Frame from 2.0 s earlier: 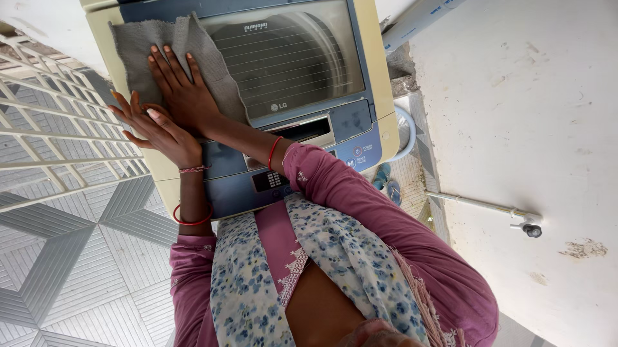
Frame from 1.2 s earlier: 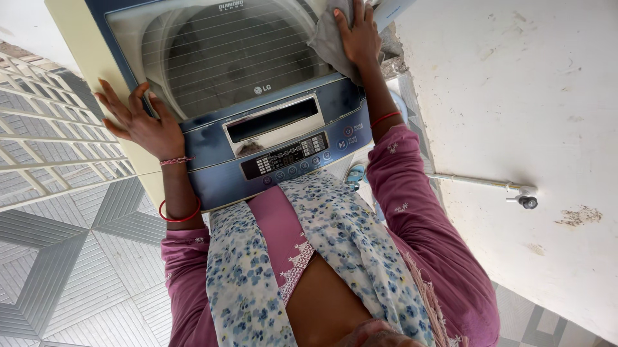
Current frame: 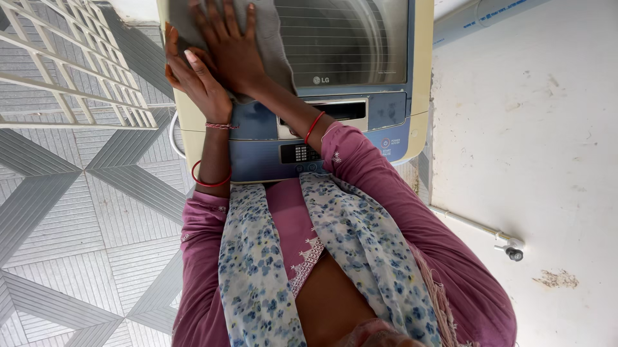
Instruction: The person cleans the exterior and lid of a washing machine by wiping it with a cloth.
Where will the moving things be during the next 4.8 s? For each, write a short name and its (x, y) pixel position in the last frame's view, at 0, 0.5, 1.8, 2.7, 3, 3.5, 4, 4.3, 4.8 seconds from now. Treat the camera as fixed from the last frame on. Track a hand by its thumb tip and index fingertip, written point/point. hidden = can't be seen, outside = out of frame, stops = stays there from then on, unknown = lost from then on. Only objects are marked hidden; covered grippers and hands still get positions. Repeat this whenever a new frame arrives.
grey cloth: (232, 43) (220, 84) (409, 81) (243, 72) (244, 69) (200, 82) (189, 15) (200, 70) (201, 27)
left hand: (187, 54)/(173, 30) (109, 65)/(104, 40) (212, 49)/(215, 40) (234, 65)/(226, 42) (242, 70)/(220, 41) (222, 70)/(186, 44) outside (231, 61)/(198, 33) (242, 24)/outside
right hand: (190, 46)/outside (194, 108)/(182, 75) (408, 73)/(424, 57) (240, 64)/(242, 32) (306, 61)/(313, 36) (358, 81)/(359, 66) stops

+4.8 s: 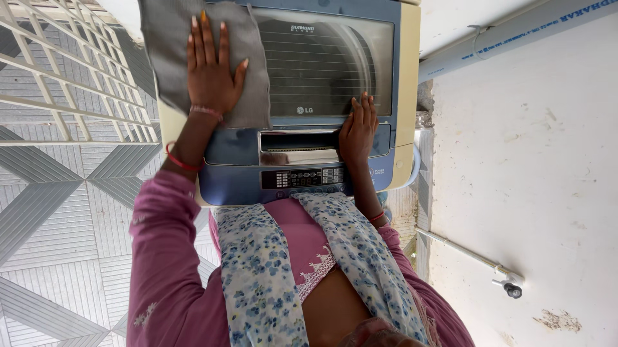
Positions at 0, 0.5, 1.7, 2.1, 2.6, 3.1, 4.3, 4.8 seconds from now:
grey cloth: (207, 60) (219, 49) (260, 58) (283, 35) (390, 45) (394, 94) (283, 124) (361, 112)
left hand: (245, 59)/(221, 25) (253, 39)/(227, 8) (240, 60)/(232, 35) (221, 54)/(212, 33) (233, 58)/(227, 39) (231, 63)/(230, 51) (237, 64)/(236, 54) (245, 69)/(235, 57)
right hand: (353, 114)/(353, 100) (353, 113)/(354, 100) (241, 62)/(248, 30) (248, 43)/(252, 9) (371, 31)/(380, 8) (382, 90)/(386, 71) (243, 141)/(246, 110) (335, 112)/(341, 89)

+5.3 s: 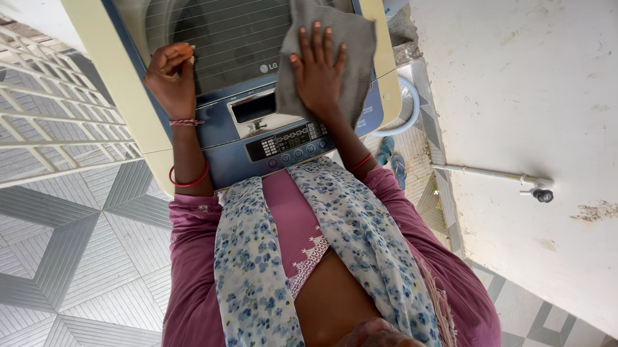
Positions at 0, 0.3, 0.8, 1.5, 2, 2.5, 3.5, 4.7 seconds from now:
grey cloth: (326, 64) (247, 71) (241, 65) (159, 69) (195, 143) (155, 58) (174, 41) (187, 142)
left hand: (190, 58)/(184, 46) (178, 53)/(173, 43) (266, 49)/(247, 15) (183, 45)/(149, 16) (227, 129)/(201, 102) (187, 32)/outside (206, 24)/outside (218, 130)/(193, 103)
right hand: (294, 57)/(304, 29) (221, 73)/(219, 40) (326, 54)/(323, 43) stops

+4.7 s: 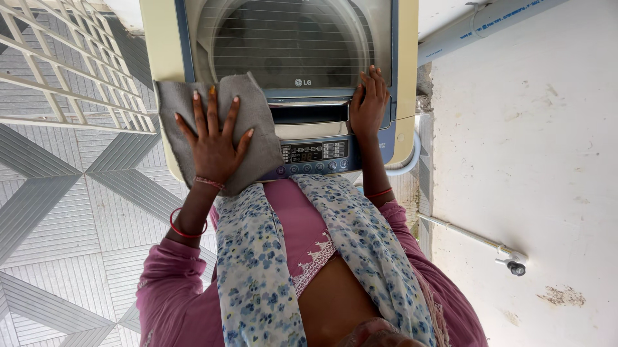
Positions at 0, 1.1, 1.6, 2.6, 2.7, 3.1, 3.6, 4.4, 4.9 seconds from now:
grey cloth: (218, 131) (224, 117) (215, 75) (331, 42) (334, 40) (384, 7) (403, 37) (398, 100) (344, 94)
left hand: (251, 128)/(234, 97) (254, 109)/(235, 82) (248, 65)/(230, 35) (316, 31)/outside (294, 32)/outside (277, 32)/(256, 2) (279, 36)/(258, 6) (278, 42)/(257, 13) (241, 82)/(219, 54)
right hand: (362, 86)/(362, 75) (360, 84)/(361, 73) (358, 83)/(360, 72) (356, 51)/(369, 26) (314, 41)/(336, 8) outside (388, 25)/(405, 5) (389, 99)/(382, 84) (316, 105)/(316, 84)

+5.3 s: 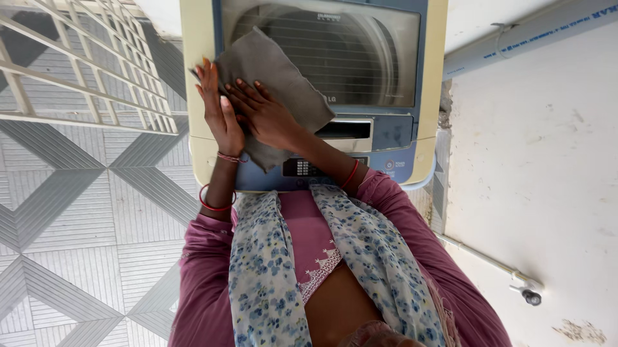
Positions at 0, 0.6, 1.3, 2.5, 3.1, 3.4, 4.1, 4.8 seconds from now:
grey cloth: (266, 96) (303, 27) outside outside outside outside outside (462, 30)
left hand: (228, 96)/(216, 64) (243, 92)/(233, 68) outside outside outside outside outside outside
right hand: (241, 118)/(230, 91) (274, 28)/(268, 1) outside outside outside outside outside outside/(457, 7)

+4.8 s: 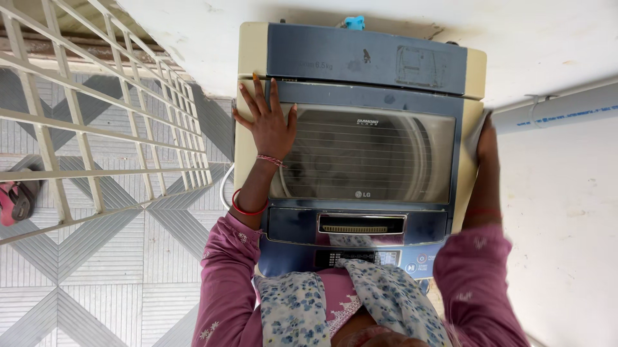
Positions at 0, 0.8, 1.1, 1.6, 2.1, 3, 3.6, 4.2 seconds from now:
grey cloth: (480, 133) (335, 89) (286, 118) (479, 136) (480, 211) (320, 200) (471, 222) (340, 227)
left hand: (293, 106)/(272, 81) (258, 112)/(231, 98) (223, 119)/(206, 108) (309, 122)/(287, 95) (302, 124)/(292, 105) (275, 198)/(262, 171) (299, 198)/(285, 174) (272, 197)/(258, 178)
right hand: (491, 109)/(475, 112) (292, 97)/(311, 82) (253, 155)/(247, 139) (450, 118)/(469, 99) (460, 217)/(472, 194) (298, 231)/(297, 199) (459, 221)/(477, 204) (315, 251)/(320, 222)

